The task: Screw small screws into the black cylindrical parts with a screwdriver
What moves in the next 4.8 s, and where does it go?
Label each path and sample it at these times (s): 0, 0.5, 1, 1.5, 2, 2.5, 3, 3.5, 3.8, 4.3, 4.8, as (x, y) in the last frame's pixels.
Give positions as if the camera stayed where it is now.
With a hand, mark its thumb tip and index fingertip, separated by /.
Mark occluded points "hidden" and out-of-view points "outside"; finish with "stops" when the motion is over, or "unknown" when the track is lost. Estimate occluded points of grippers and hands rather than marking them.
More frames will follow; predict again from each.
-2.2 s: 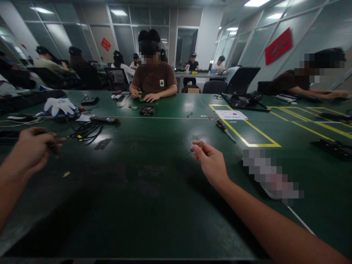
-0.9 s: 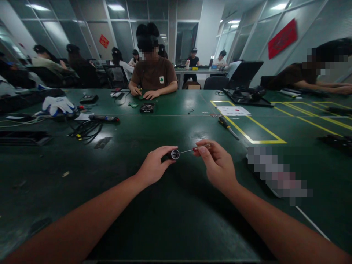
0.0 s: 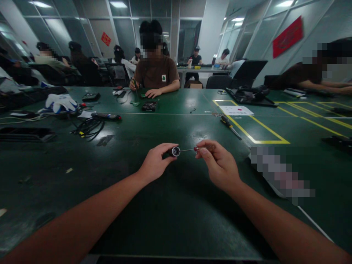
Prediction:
right hand: (201, 149)/(196, 147) (200, 151)/(195, 148) (199, 153)/(194, 149) (197, 153)/(192, 151) (197, 153)/(192, 150) (196, 153)/(191, 157) (195, 151)/(194, 147) (197, 149)/(195, 148) (197, 151)/(194, 148) (195, 151)/(192, 150) (196, 151)/(192, 151)

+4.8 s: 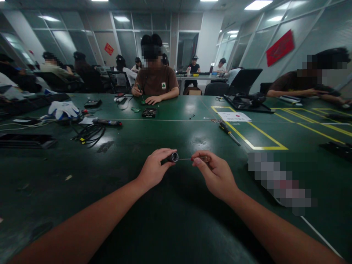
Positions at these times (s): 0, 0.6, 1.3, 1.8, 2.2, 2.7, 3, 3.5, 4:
small screwdriver with clear and red handle: (193, 159) (191, 160) (192, 159) (191, 160) (191, 159) (194, 156) (192, 158) (200, 153) (202, 152)
small round connector insert: hidden hidden hidden hidden hidden (175, 157) (180, 163) (180, 163) hidden
left hand: (172, 162)/(177, 151) (172, 161)/(177, 151) (173, 162)/(178, 152) (170, 161)/(177, 152) (171, 161)/(177, 152) (170, 161)/(175, 151) (170, 161)/(174, 151) (169, 161)/(175, 153) (183, 164)/(181, 163)
right hand: (195, 158)/(191, 158) (192, 162)/(187, 160) (194, 160)/(190, 159) (190, 162)/(185, 161) (190, 161)/(186, 159) (196, 157)/(192, 155) (193, 159)/(190, 157) (201, 151)/(198, 150) (203, 151)/(200, 150)

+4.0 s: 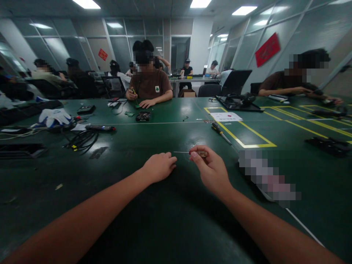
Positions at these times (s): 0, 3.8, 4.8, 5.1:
small screwdriver with clear and red handle: (191, 153) (190, 152) (184, 156) (180, 160)
right hand: (191, 152)/(189, 151) (185, 155)/(184, 153) (189, 153)/(187, 151) (182, 163)/(178, 157)

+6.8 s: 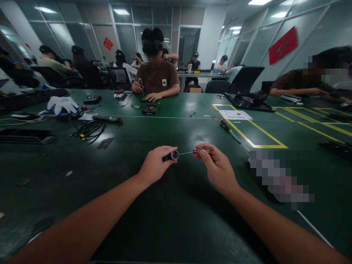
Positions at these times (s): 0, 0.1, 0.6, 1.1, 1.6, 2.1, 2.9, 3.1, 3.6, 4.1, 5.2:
right hand: (199, 149)/(195, 148) (197, 152)/(193, 149) (192, 159)/(189, 155) (195, 154)/(195, 151) (199, 152)/(193, 153) (198, 150)/(196, 148) (200, 148)/(196, 147) (196, 152)/(193, 150) (199, 147)/(199, 145) (199, 147)/(198, 146) (205, 145)/(200, 146)

